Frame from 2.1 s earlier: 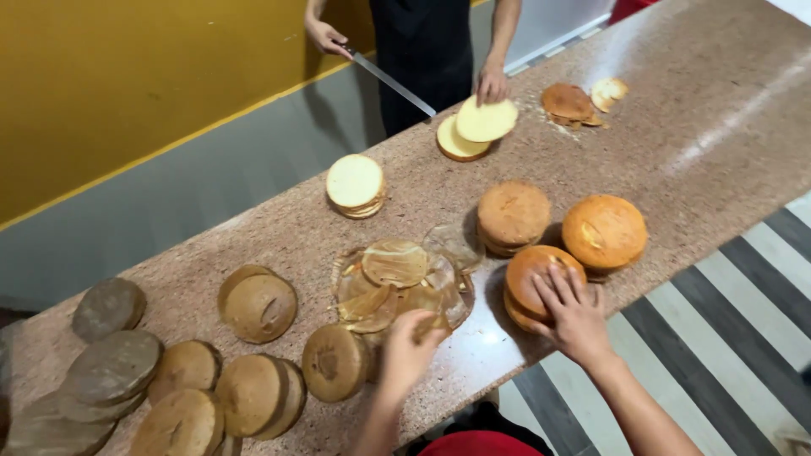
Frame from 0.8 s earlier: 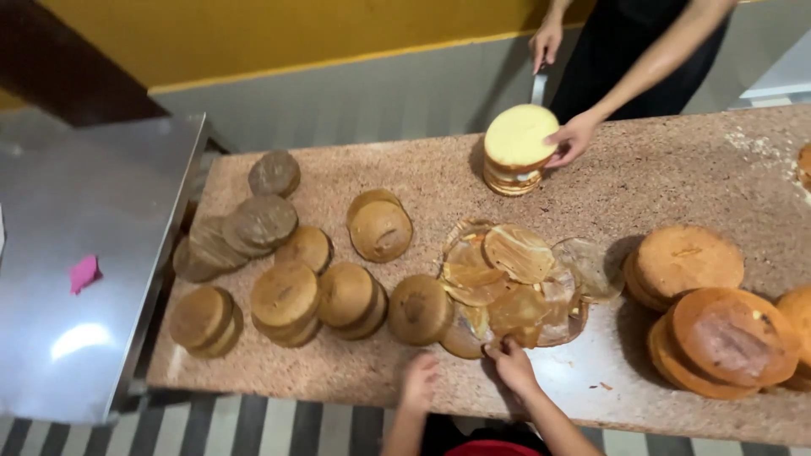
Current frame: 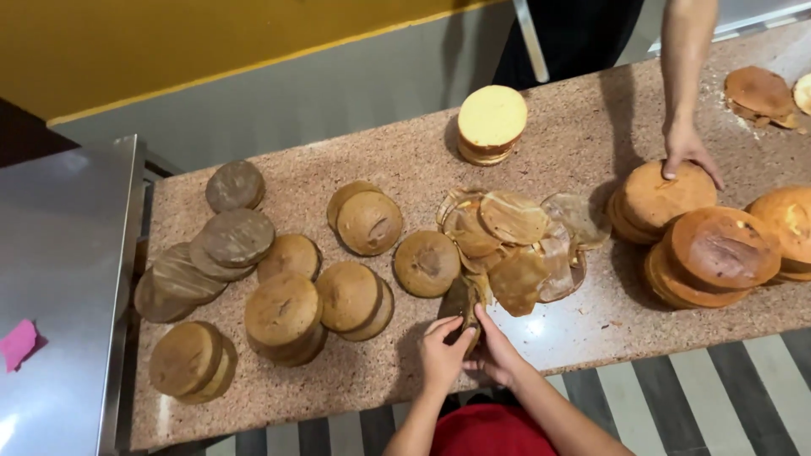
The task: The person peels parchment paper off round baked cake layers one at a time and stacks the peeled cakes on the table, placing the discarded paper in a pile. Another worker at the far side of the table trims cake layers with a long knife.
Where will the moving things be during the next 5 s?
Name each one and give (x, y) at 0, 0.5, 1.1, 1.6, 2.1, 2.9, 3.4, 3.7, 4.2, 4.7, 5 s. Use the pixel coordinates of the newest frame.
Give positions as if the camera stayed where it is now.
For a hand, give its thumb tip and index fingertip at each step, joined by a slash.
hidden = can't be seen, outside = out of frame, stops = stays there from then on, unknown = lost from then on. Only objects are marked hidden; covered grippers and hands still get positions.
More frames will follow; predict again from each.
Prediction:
brown cake layer: (464, 312) (491, 317) (520, 340) (551, 351) (593, 332) (629, 323) stops
brown cake layer: (426, 263) (426, 263) (426, 263) (426, 263) (426, 263) (439, 261) (493, 302) (490, 308) (522, 317) (515, 308) (503, 318)
brown parchment liner: (455, 308) (482, 312) (392, 328) (429, 317) stops
torn brown parchment liner: hidden hidden hidden hidden hidden hidden (465, 297) (467, 302) (506, 298) (488, 308) (474, 315)
left hand: (470, 329)/(459, 317) (482, 337)/(478, 333) (343, 318)/(341, 319) (535, 333)/(535, 314) (442, 302)/(442, 300) (423, 257)/(391, 252) (506, 338)/(495, 321) (471, 329)/(472, 330) (398, 291)/(397, 285) (504, 321)/(497, 316) (488, 331)/(486, 330)
right hand: (483, 307)/(457, 323) (516, 323)/(491, 320) (556, 338)/(521, 334) (592, 355)/(567, 340) (632, 352)/(606, 340) (515, 343)/(522, 315) (510, 301)/(481, 302) (511, 311)/(495, 299) (555, 314)/(521, 308) (501, 344)/(514, 299) (513, 344)/(503, 315)

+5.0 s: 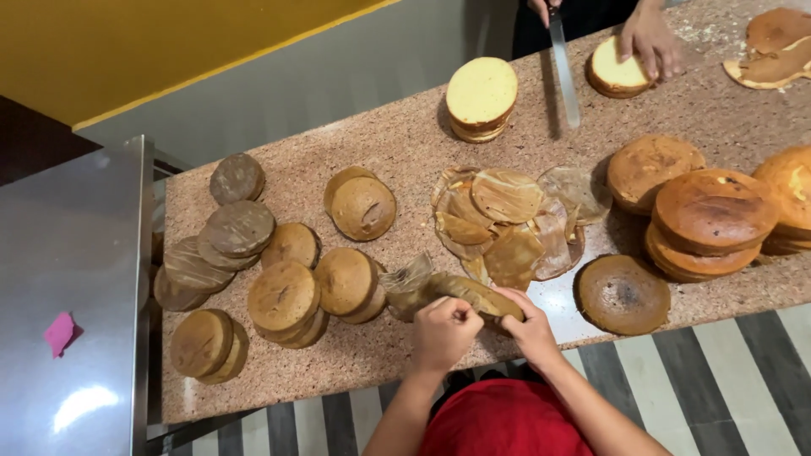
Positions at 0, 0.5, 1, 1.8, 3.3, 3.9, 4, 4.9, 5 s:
brown cake layer: (479, 298) (506, 296) (514, 305) (527, 281) (636, 283) stops
brown cake layer: hidden hidden hidden hidden hidden hidden hidden (479, 193) (491, 182)
pile of used parchment papers: (508, 222) (508, 222) (508, 222) (508, 222) (499, 219) (461, 226) (457, 231) (447, 238) (446, 235)
torn brown parchment liner: (463, 294) (415, 286) (399, 266) stops
left hand: (472, 310)/(469, 309) (375, 292)/(380, 291) (489, 300)/(483, 281) (443, 291)/(440, 278) (560, 246)/(562, 221) (513, 258)/(506, 240) (492, 224)/(474, 189) (470, 256)/(450, 222) (473, 255)/(456, 221)
right hand: (504, 320)/(494, 292) (544, 306)/(531, 276) (546, 316)/(536, 286) (567, 291)/(535, 276) (621, 324)/(633, 296) (606, 322)/(625, 297) (601, 320)/(621, 296) (464, 188)/(483, 179) (482, 177)/(511, 167)

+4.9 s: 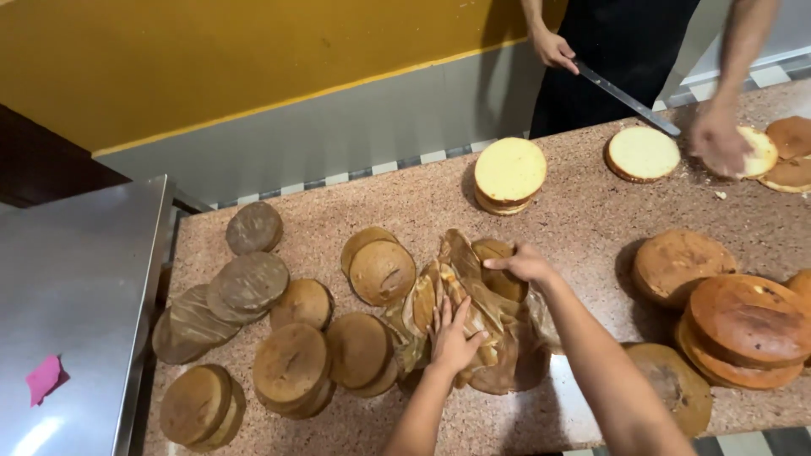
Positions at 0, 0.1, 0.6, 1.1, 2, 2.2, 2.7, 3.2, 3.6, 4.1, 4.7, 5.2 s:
brown cake layer: (499, 269) (513, 260) (557, 326) (543, 353) (513, 384) (542, 391) (555, 415) (639, 408) (678, 403) (675, 395) stops
brown cake layer: (381, 272) (381, 272) (381, 272) (381, 272) (381, 272) (381, 272) (381, 272) (381, 272) (389, 278) (393, 276) (504, 340) (504, 367)
pile of used parchment papers: (466, 317) (466, 312) (495, 324) stops
round brown parchment liner: hidden hidden (554, 309) (524, 331) (409, 356) (425, 308) (438, 307) stops
round brown parchment liner: hidden hidden hidden hidden hidden hidden hidden hidden hidden hidden (491, 322) (491, 344)
left hand: (488, 335)/(467, 296) (491, 335)/(475, 295) (589, 396)/(581, 349) (544, 375)/(542, 370) (357, 341)/(358, 337) (390, 326)/(396, 324) (528, 391)/(529, 386) (439, 341)/(442, 331) (378, 269)/(344, 274) (400, 276)/(380, 274) (526, 377)/(512, 346) (497, 361)/(491, 354)
right hand: (485, 263)/(503, 254) (505, 255)/(534, 247) (631, 338)/(566, 322) (565, 368)/(562, 333) (564, 374)/(525, 362) (595, 385)/(558, 374) (592, 403)/(554, 377) (705, 433)/(676, 400) (651, 452)/(662, 403) (573, 410)/(586, 376) (531, 347)/(507, 332) (523, 354)/(517, 353)

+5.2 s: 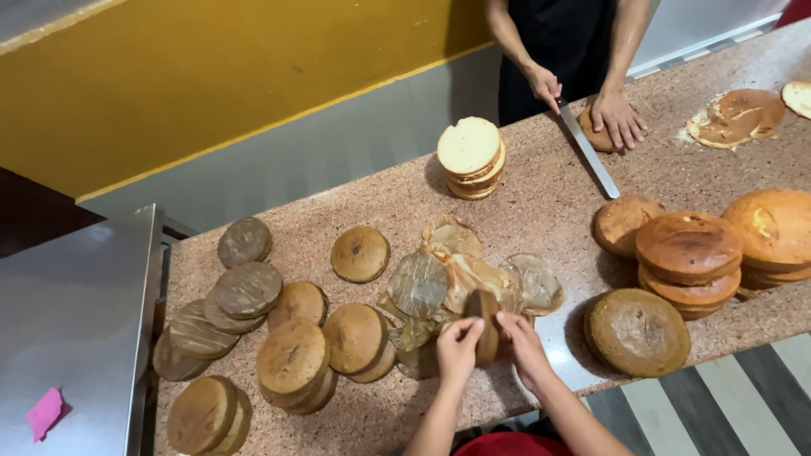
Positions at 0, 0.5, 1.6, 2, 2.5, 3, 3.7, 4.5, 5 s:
brown cake layer: (483, 327) (487, 336) (631, 320) (638, 330) stops
brown cake layer: (360, 253) (360, 253) (360, 253) (360, 253) (331, 247) (415, 307) (441, 338) (480, 334) (492, 323)
round brown parchment liner: (473, 313) (477, 322) (412, 273) (424, 284) stops
torn brown parchment liner: hidden hidden hidden hidden hidden (438, 300) (452, 318) (454, 325) (467, 318)
left hand: (477, 324)/(472, 320) (494, 349)/(491, 346) (420, 319)/(423, 307) (348, 251)/(324, 250) (355, 251)/(327, 258) (459, 352)/(448, 327) (452, 345)/(450, 340) (388, 330)/(390, 330) (471, 334)/(466, 331)
right hand: (501, 315)/(497, 317) (511, 330)/(495, 335) (692, 338)/(649, 308) (645, 390)/(629, 328) (627, 374)/(642, 345) (486, 303)/(447, 303) (486, 349)/(485, 317) (512, 335)/(486, 330) (491, 348)/(488, 316)

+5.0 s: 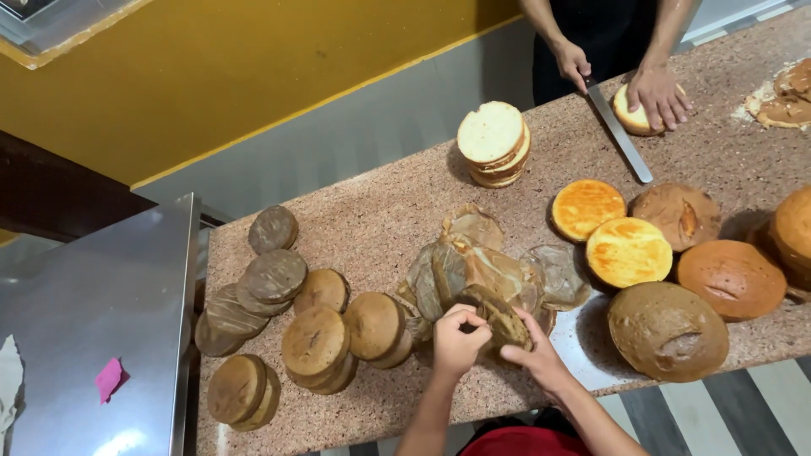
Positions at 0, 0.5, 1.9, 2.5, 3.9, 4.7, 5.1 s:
brown cake layer: (497, 323) (520, 318) (552, 309) (524, 333) (547, 308) (541, 310) (523, 307)
torn brown parchment liner: (483, 313) (499, 314) (529, 302) (508, 324) (441, 330) stops
left hand: (486, 329)/(481, 326) (431, 334)/(433, 339) (448, 318)/(435, 300) (489, 308)/(487, 303) (429, 327)/(428, 323) (463, 359)/(461, 367) (500, 337)/(495, 329)
right hand: (507, 342)/(505, 311) (542, 323)/(540, 312) (587, 316)/(569, 303) (547, 343)/(544, 317) (580, 314)/(564, 306) (569, 316)/(550, 311) (555, 316)/(540, 305)

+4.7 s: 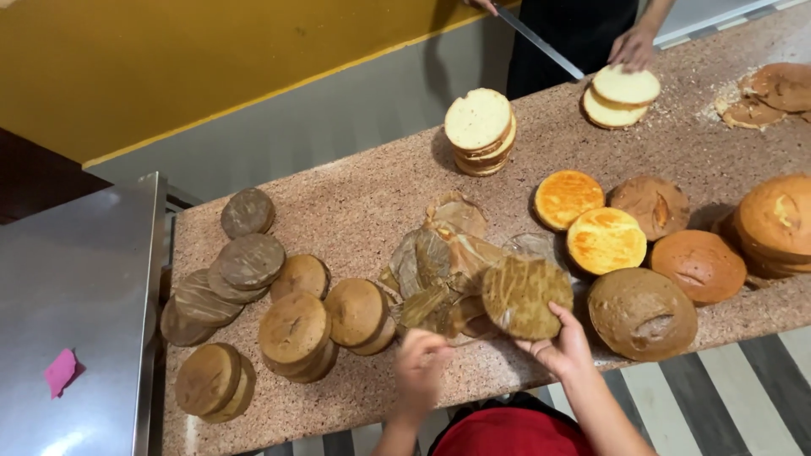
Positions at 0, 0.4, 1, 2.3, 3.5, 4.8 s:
brown cake layer: (526, 296) (512, 292) (556, 286) (624, 215) (624, 215) hidden
brown cake layer: (354, 310) (354, 310) (354, 310) (452, 295) (482, 314) (628, 206)
brown cake layer: (379, 336) (379, 336) (379, 336) (379, 336) (379, 336) (354, 324)
dark brown parchment liner: hidden hidden hidden (453, 287) (473, 297) (428, 263)
left hand: (447, 345)/(445, 352) (484, 323)/(480, 315) (421, 302)/(422, 296) (478, 325)/(466, 310) (480, 322)/(468, 313) (361, 331)/(354, 333)
right hand: (549, 304)/(531, 299) (538, 303)/(522, 293) (582, 298)/(568, 286) (494, 294)/(465, 296) (518, 337)/(507, 292) (611, 212)/(625, 200)

